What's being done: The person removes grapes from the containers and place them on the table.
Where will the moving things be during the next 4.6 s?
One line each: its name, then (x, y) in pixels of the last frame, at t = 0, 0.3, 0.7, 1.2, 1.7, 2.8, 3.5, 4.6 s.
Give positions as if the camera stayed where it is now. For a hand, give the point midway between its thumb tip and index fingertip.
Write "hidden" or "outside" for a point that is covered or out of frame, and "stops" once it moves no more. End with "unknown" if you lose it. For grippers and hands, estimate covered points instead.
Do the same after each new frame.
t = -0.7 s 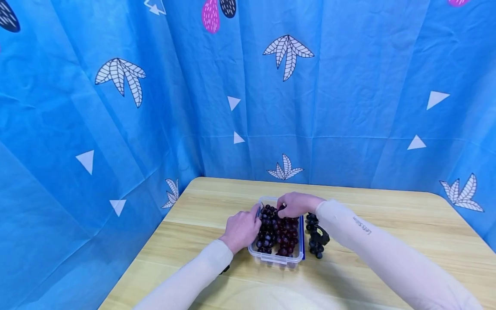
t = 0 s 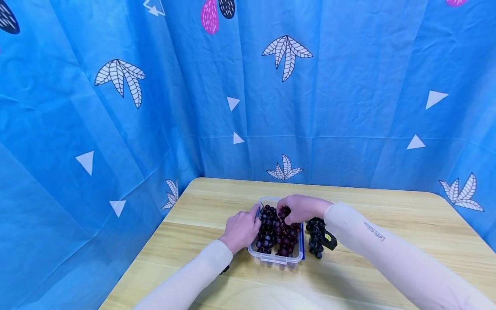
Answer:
red grape bunch: (288, 233) (288, 233) (288, 231) (289, 225) (293, 214) (336, 223) (356, 241) (345, 228)
right hand: (279, 220) (280, 220) (279, 218) (280, 211) (286, 200) (328, 207) (350, 225) (340, 209)

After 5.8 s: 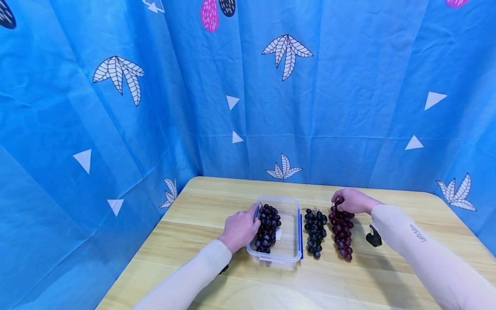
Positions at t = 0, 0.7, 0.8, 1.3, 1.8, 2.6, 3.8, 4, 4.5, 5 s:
red grape bunch: (342, 230) (342, 230) (342, 230) (343, 232) (343, 231) (353, 233) stops
right hand: (333, 207) (327, 205) (326, 206) (328, 216) (329, 216) (336, 218) (338, 217) stops

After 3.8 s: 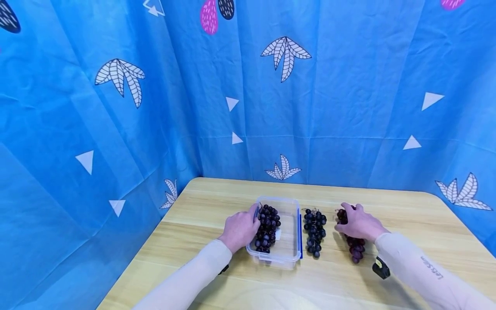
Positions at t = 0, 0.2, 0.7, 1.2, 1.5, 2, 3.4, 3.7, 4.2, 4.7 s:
right hand: (337, 217) (336, 217) (335, 215) (336, 214) (333, 209) (316, 203) (266, 205) (264, 207) (261, 208) (257, 213)

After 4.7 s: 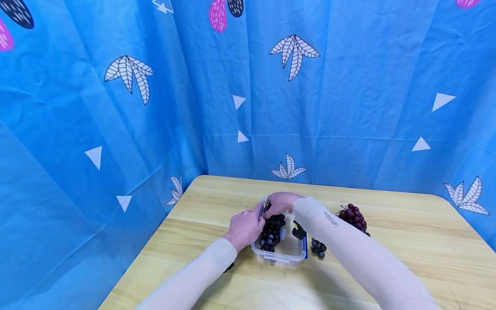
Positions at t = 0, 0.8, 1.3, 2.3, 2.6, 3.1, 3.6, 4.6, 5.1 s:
dark purple grape bunch: (272, 227) (273, 227) (274, 227) (276, 228) (278, 228) (280, 228) (283, 226) (303, 205) (323, 197)
right hand: (262, 212) (263, 217) (261, 217) (265, 219) (267, 219) (268, 217) (270, 211) (287, 189) (308, 178)

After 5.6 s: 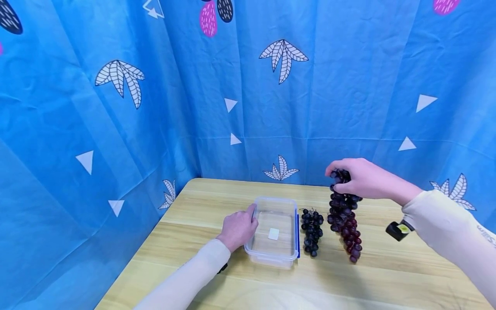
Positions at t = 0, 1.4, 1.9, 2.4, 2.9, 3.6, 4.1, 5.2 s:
dark purple grape bunch: (343, 201) (407, 239) (413, 246) (395, 233) (383, 228) (380, 228) stops
right hand: (328, 183) (387, 220) (392, 228) (379, 215) (366, 208) (358, 206) (356, 207) (371, 209)

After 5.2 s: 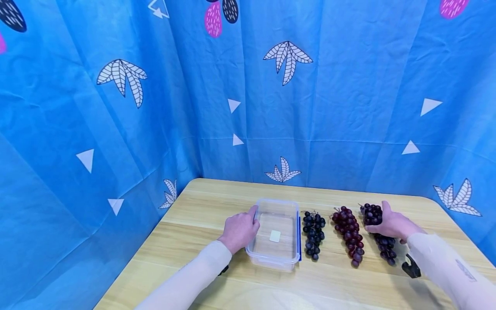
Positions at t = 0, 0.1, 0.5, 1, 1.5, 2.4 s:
right hand: (374, 213) (375, 215) (378, 223) (379, 222) (383, 225) unknown

